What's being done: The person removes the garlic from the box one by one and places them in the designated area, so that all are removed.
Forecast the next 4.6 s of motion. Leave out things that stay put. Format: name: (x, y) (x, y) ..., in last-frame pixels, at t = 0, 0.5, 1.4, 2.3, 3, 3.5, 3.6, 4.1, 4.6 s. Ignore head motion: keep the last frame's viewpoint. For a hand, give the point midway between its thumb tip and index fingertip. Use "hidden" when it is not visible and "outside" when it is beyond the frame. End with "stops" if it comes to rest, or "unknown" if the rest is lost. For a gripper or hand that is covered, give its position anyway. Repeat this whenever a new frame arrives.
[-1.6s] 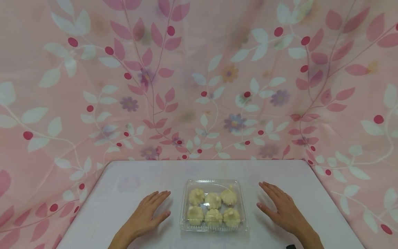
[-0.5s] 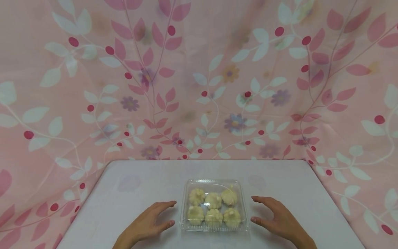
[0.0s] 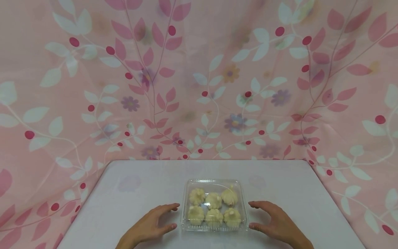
right hand: (249, 216) (247, 219) (246, 223) stops

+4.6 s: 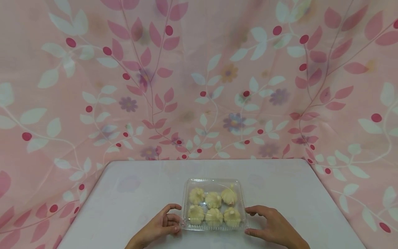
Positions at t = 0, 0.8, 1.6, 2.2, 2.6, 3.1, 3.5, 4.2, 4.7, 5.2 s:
right hand: (245, 222) (244, 222) (243, 222) (243, 224) (244, 227) (245, 229) (244, 228) (248, 219) (247, 207) (244, 191)

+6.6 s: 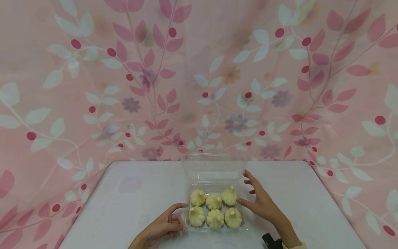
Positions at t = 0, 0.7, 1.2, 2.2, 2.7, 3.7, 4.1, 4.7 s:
left hand: (183, 217) (184, 219) (184, 220) (183, 224) stops
right hand: (240, 186) (236, 189) (236, 192) (238, 193) (239, 197) (233, 220) stops

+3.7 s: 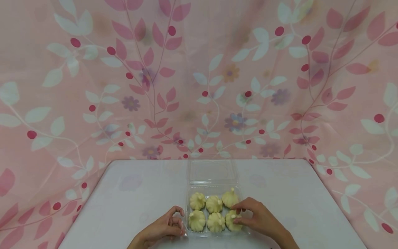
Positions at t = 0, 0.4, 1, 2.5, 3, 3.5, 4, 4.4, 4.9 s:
white garlic bulb: (234, 221) (234, 221) (234, 222) (242, 202) (250, 193) (255, 192) (257, 193) stops
right hand: (233, 218) (233, 220) (234, 219) (248, 197) (256, 190) (261, 187) stops

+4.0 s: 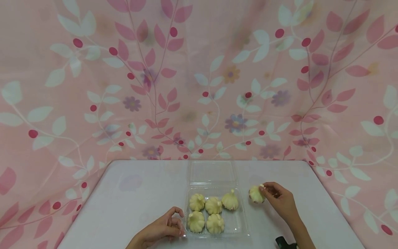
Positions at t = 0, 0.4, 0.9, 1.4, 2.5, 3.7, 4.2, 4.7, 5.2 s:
right hand: (261, 189) (262, 190) (260, 191) (257, 193) (252, 191) (237, 202) (232, 207) (226, 214) (223, 218)

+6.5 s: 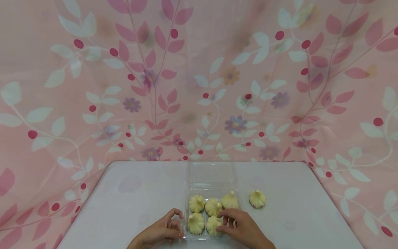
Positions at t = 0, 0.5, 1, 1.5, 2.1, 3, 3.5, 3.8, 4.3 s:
white garlic bulb: (215, 225) (215, 225) (215, 225) (216, 225) (218, 223) (233, 210) (242, 205) (247, 201) (256, 198)
right hand: (216, 225) (216, 227) (216, 227) (215, 225) (218, 221) (235, 206) (243, 201) (250, 197) (260, 193)

